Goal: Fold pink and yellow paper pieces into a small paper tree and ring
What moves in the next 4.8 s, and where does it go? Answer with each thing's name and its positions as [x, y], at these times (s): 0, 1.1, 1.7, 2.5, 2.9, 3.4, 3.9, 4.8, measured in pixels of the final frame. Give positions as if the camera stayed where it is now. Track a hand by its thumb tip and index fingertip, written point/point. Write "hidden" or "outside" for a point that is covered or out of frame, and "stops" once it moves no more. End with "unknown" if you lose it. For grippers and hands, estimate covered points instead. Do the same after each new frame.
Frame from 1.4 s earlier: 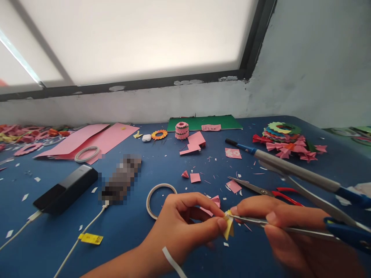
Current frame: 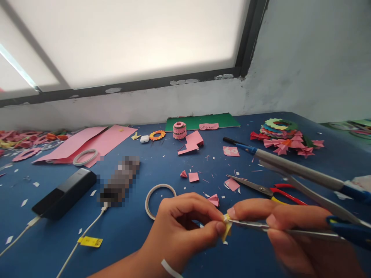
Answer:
yellow folded paper piece: [226, 226] [226, 218] [223, 215] [224, 213] [222, 211] [219, 207] [216, 210] [214, 197]
blue and silver drawing compass with pen: [322, 210] [301, 196] [287, 180] [272, 162] [238, 180] [242, 181] stops
left hand: [229, 227]/[228, 228] [225, 228]/[232, 228] [220, 223]/[229, 224] [224, 214]/[219, 215] [224, 211]/[215, 209] [217, 196]/[210, 196] [210, 193]/[209, 198] [205, 191]/[203, 196]
right hand: [252, 228]/[256, 249] [258, 229]/[255, 229] [261, 207]/[251, 212] [252, 179]/[249, 192] [242, 190]/[242, 196] [214, 215]/[221, 207] [214, 217]/[219, 215] [221, 201]/[219, 208]

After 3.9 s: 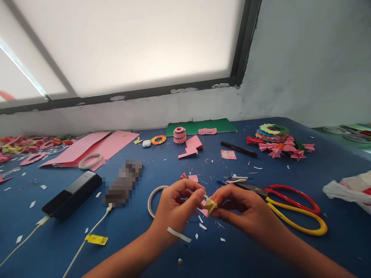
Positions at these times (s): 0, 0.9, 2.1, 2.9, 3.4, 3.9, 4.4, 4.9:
yellow folded paper piece: [210, 205] [209, 194] [223, 183] [225, 192] [224, 196] [225, 200] [226, 205] [227, 208]
left hand: [206, 190]/[205, 195] [201, 189]/[199, 193] [205, 200]/[205, 194] [212, 203]/[206, 194] [215, 209]/[212, 199] [214, 208]/[217, 203] [214, 211]/[222, 205] [218, 214]/[223, 208]
right hand: [209, 211]/[213, 210] [215, 198]/[214, 203] [225, 183]/[228, 183] [230, 198]/[227, 197] [230, 200]/[231, 201] [233, 205]/[232, 212] [237, 215]/[232, 227] [234, 217]/[229, 223]

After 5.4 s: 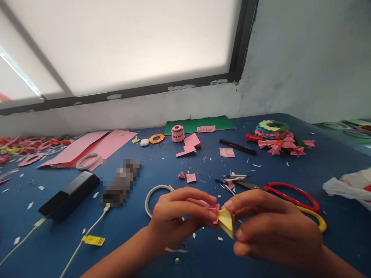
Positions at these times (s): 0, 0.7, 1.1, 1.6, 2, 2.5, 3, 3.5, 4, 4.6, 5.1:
yellow folded paper piece: [226, 221] [230, 239] [230, 236] [231, 233] [223, 235] [229, 232] [227, 234] [227, 224] [218, 233] [228, 242] [223, 232]
pink folded paper piece: [214, 214] [218, 227] [217, 224] [219, 223] [216, 220] [217, 222] [216, 223] [213, 217] [211, 219] [216, 229] [211, 225]
left hand: [216, 222]/[221, 223] [227, 257]/[219, 232] [219, 231]/[220, 233] [223, 236]/[225, 237] [208, 223]/[216, 230] [224, 242]/[219, 226] [214, 225]/[221, 234] [217, 232]/[214, 223] [201, 219]/[209, 224] [221, 245]/[221, 235] [206, 230]/[218, 227]
right hand: [235, 242]/[236, 247] [256, 256]/[248, 263] [262, 247]/[246, 245] [254, 240]/[239, 247] [240, 246]/[234, 254] [236, 232]/[235, 241] [237, 239]/[234, 251] [229, 232]/[231, 234] [229, 235]/[231, 249] [258, 256]/[249, 273] [238, 237]/[235, 238]

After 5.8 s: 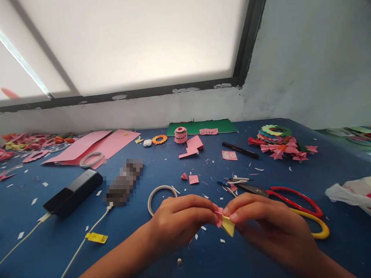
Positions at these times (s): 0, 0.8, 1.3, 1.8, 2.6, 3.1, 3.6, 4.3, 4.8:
yellow folded paper piece: [228, 225] [229, 223] [220, 210] [212, 203] [210, 205] [215, 221] [216, 220] [216, 213] [217, 214]
pink folded paper piece: [219, 217] [219, 216] [211, 201] [207, 194] [210, 196] [218, 209] [220, 210] [217, 204] [217, 204]
left hand: [214, 218]/[221, 223] [215, 218]/[222, 222] [214, 205]/[213, 198] [211, 194]/[208, 189] [212, 196]/[212, 188] [219, 206]/[226, 205] [220, 209]/[230, 205] [215, 202]/[223, 198] [216, 203]/[222, 197]
right hand: [234, 223]/[230, 226] [242, 228]/[235, 223] [223, 217]/[225, 220] [216, 211]/[218, 213] [225, 209]/[236, 219] [222, 212]/[235, 219] [221, 208]/[234, 217] [222, 201]/[223, 189] [222, 199]/[225, 207]

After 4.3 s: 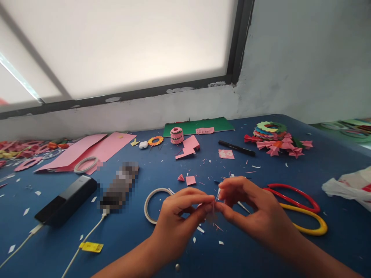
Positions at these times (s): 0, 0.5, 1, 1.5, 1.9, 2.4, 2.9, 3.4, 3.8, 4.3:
pink folded paper piece: [213, 208] [212, 208] [217, 212] [215, 209] [214, 217] [215, 215] [215, 218] [218, 219] [215, 215] [214, 214]
left hand: [210, 206]/[218, 201] [211, 206]/[217, 201] [212, 211]/[221, 206] [215, 214]/[216, 212] [214, 218]/[214, 219] [214, 218]/[216, 219] [216, 219]/[215, 221] [215, 217]/[216, 218] [219, 222]/[218, 225] [215, 218]/[219, 222]
right hand: [217, 204]/[219, 191] [217, 203]/[221, 211] [218, 204]/[217, 215] [220, 209]/[218, 212] [220, 212]/[212, 207] [220, 212]/[218, 220] [219, 218]/[220, 214] [224, 220]/[223, 226] [226, 223]/[221, 229] [221, 215]/[220, 222]

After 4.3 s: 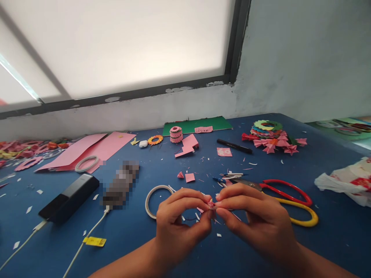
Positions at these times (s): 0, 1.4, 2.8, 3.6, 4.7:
pink folded paper piece: [211, 205] [212, 207] [211, 206] [217, 206] [218, 226]
left hand: [212, 209]/[216, 212] [211, 210]/[215, 214] [212, 210]/[212, 209] [219, 212]/[222, 209] [228, 235]/[225, 232]
right hand: [218, 207]/[217, 212] [217, 207]/[216, 214] [218, 207]/[213, 208] [224, 202]/[222, 213] [227, 218]/[223, 232]

